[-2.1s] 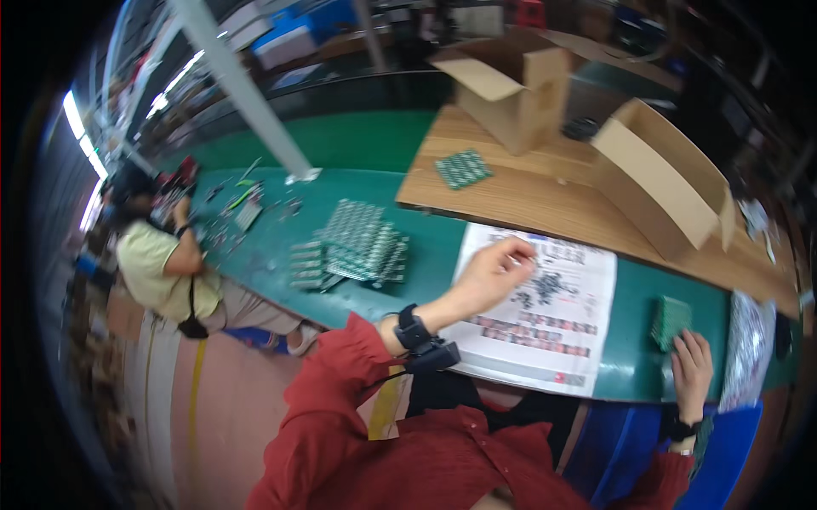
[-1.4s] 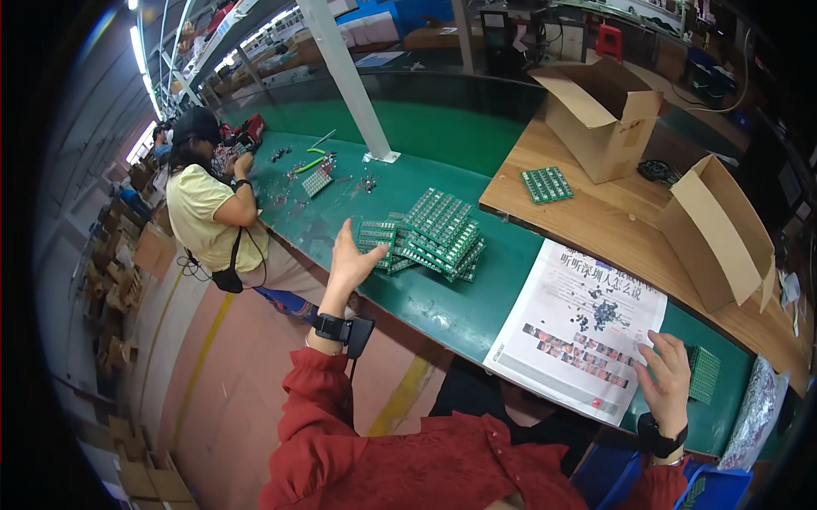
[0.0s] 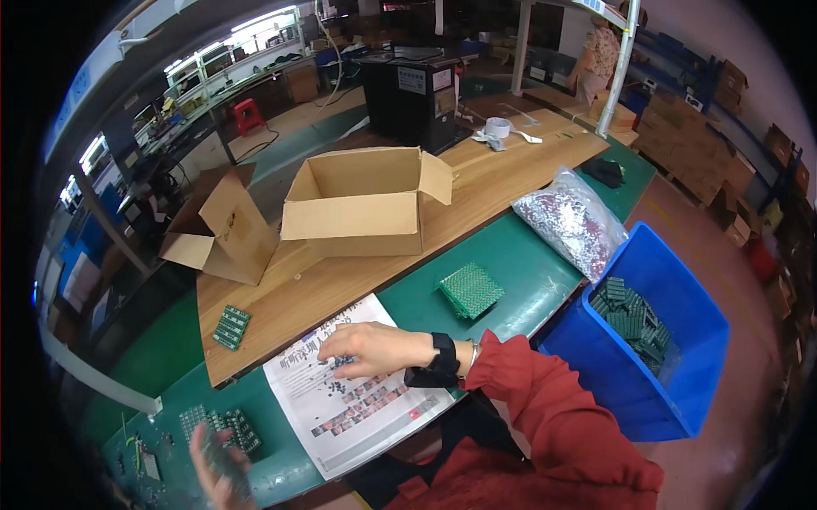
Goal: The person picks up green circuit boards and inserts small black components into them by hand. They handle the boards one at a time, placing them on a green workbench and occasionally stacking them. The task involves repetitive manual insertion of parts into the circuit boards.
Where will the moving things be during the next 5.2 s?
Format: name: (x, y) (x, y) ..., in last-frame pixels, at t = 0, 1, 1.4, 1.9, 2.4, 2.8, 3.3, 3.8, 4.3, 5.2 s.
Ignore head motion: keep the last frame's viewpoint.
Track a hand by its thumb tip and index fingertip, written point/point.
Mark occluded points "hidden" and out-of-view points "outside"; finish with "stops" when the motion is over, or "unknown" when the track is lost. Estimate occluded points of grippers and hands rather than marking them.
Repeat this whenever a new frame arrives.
green circuit board: (226, 463) (346, 338) (354, 339) (359, 331) (359, 331) (359, 328) (360, 328) (356, 331) (356, 337) (356, 342)
left hand: (226, 480)/(199, 427) (340, 345)/(327, 334) (330, 341)/(326, 341) (336, 344)/(330, 342) (338, 345)/(333, 342) (338, 347)/(335, 347) (339, 351)/(338, 353) (346, 348)/(342, 349) (345, 348)/(340, 347) (338, 345)/(337, 348)
right hand: (340, 376)/(324, 358) (350, 361)/(330, 311) (356, 331)/(336, 318) (363, 308)/(338, 314) (364, 306)/(334, 311) (368, 299)/(334, 308) (368, 299)/(336, 306) (363, 303)/(333, 309) (356, 318)/(330, 316) (353, 327)/(329, 325)

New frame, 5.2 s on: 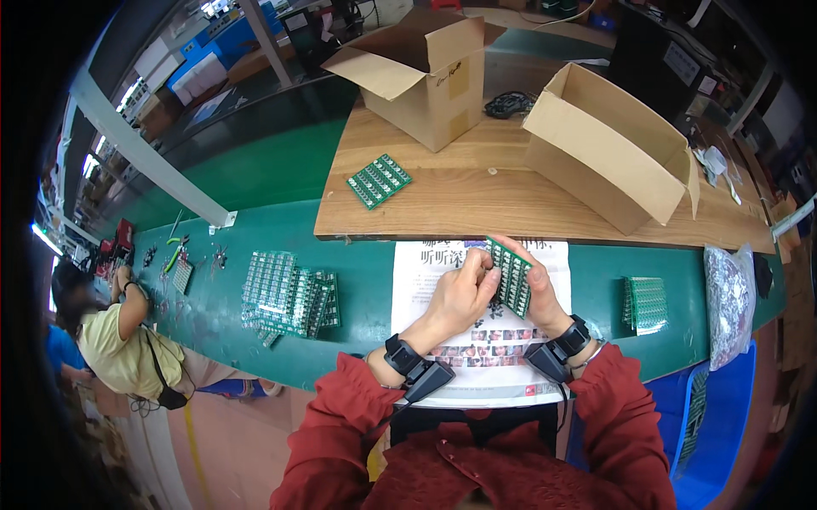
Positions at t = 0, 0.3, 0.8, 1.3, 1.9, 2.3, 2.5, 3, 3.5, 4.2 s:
green circuit board: (511, 277) (513, 275) (512, 277) (513, 273) (521, 269) stops
left hand: (489, 269)/(486, 270) (490, 270)/(484, 264) (489, 270)/(486, 269) (497, 273)/(495, 269) (509, 279)/(503, 273) (510, 285)/(503, 278) (510, 285)/(501, 275) (506, 288)/(500, 280) (512, 292)/(504, 280) (514, 296)/(508, 292)
right hand: (537, 269)/(491, 241) (543, 267)/(491, 242) (539, 277)/(493, 241) (541, 272)/(495, 237) (554, 260)/(503, 231) (561, 253)/(507, 229) (575, 247)/(510, 230) (568, 250)/(514, 226) (566, 252)/(515, 224) (559, 258)/(513, 224)

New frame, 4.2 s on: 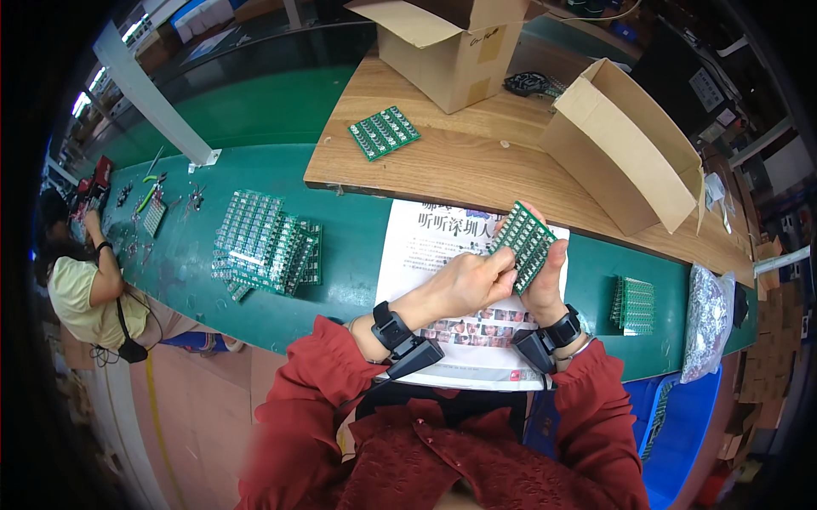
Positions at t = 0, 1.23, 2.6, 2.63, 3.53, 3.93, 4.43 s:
left hand: (511, 276)/(505, 270) (510, 266)/(506, 258) (516, 268)/(517, 258) (517, 269)/(518, 259) stops
right hand: (568, 244)/(519, 202) (561, 246)/(516, 204) (548, 270)/(514, 204) (547, 272)/(514, 204) (561, 254)/(518, 201) (559, 249)/(516, 201) (575, 237)/(522, 200)

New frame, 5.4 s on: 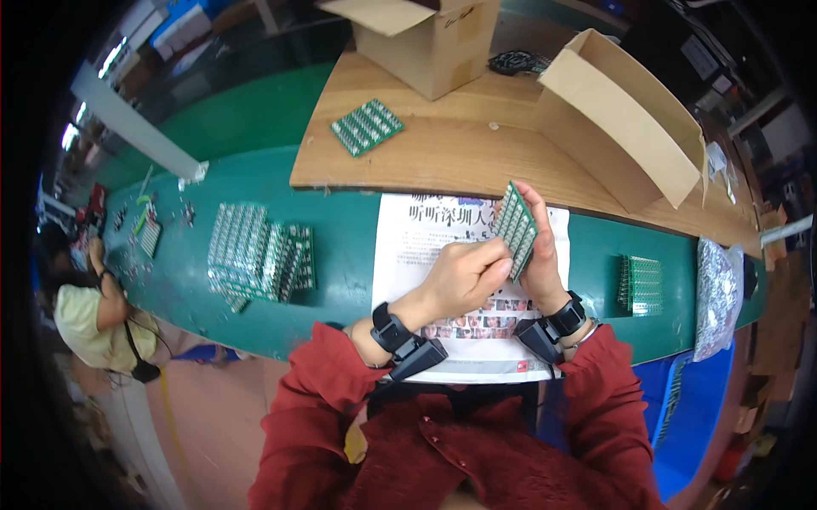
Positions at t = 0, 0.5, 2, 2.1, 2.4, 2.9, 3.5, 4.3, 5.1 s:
green circuit board: (516, 231) (483, 238) (479, 249) (479, 250) (478, 248) (480, 247) (473, 244) (463, 240) (459, 236)
left hand: (505, 260)/(502, 257) (472, 231)/(480, 195) (472, 229)/(485, 213) (471, 228)/(485, 213) (468, 229)/(484, 205) (476, 230)/(483, 209) (465, 224)/(483, 204) (450, 214)/(474, 199) (439, 207)/(470, 200)
right hand: (547, 242)/(515, 184) (476, 277)/(507, 194) (504, 224)/(514, 190) (502, 224)/(513, 190) (502, 226)/(508, 191) (505, 225)/(507, 206) (501, 229)/(507, 201) (500, 232)/(508, 197) (498, 236)/(501, 204)

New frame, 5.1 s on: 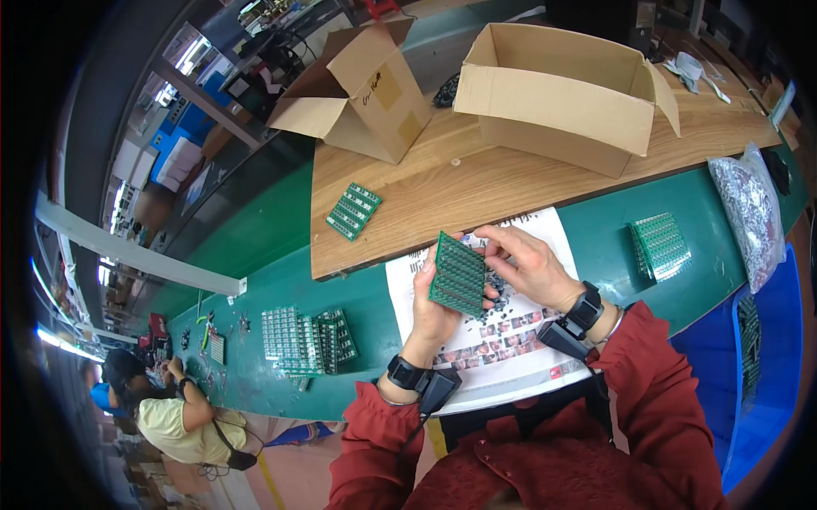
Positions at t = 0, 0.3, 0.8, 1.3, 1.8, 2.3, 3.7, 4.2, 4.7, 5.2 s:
green circuit board: (458, 275) (463, 277) (464, 279) (467, 280) (467, 279) (477, 283) (474, 286) (472, 289) (478, 292) (482, 294)
left hand: (427, 259)/(460, 239) (434, 261)/(463, 242) (437, 259)/(469, 242) (442, 265)/(467, 245) (442, 262)/(468, 240) (463, 273)/(473, 243) (443, 260)/(489, 251) (441, 258)/(486, 256) (445, 264)/(487, 257) (455, 265)/(491, 255)
right hand: (494, 261)/(481, 234) (494, 265)/(473, 240) (492, 263)/(476, 226) (494, 266)/(470, 236) (494, 264)/(471, 230) (494, 273)/(465, 233) (492, 260)/(476, 226) (493, 262)/(478, 232) stops

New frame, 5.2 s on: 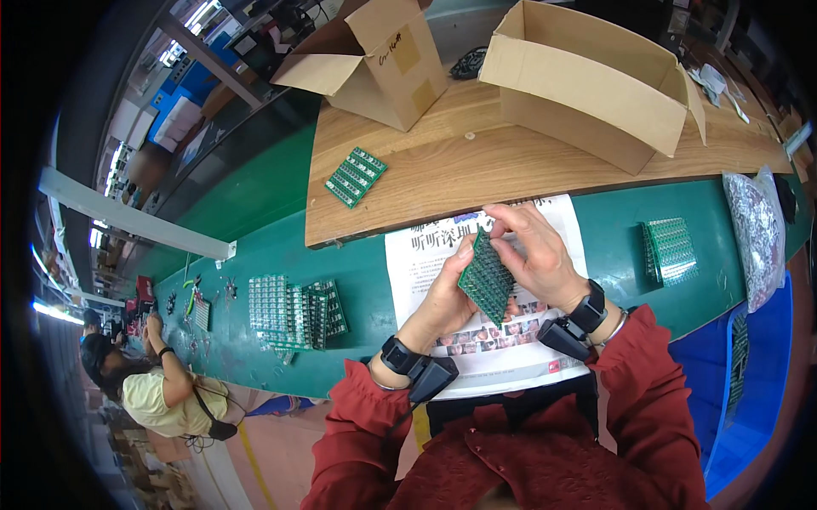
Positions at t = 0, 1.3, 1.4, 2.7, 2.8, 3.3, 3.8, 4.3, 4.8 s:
green circuit board: (486, 277) (491, 279) (490, 280) (479, 268) (476, 266) (479, 266) (475, 263) stops
left hand: (462, 244)/(498, 237) (481, 259)/(492, 237) (480, 259)/(493, 236) (471, 265)/(476, 217) (464, 259)/(472, 214) (468, 261)/(477, 217) (460, 254)/(474, 217) (457, 254)/(473, 217) (454, 249)/(471, 215)
right hand: (502, 239)/(493, 211) (501, 249)/(491, 218) (500, 248)/(489, 230) (500, 248)/(490, 223) (503, 248)/(490, 224) (499, 248)/(489, 219) stops

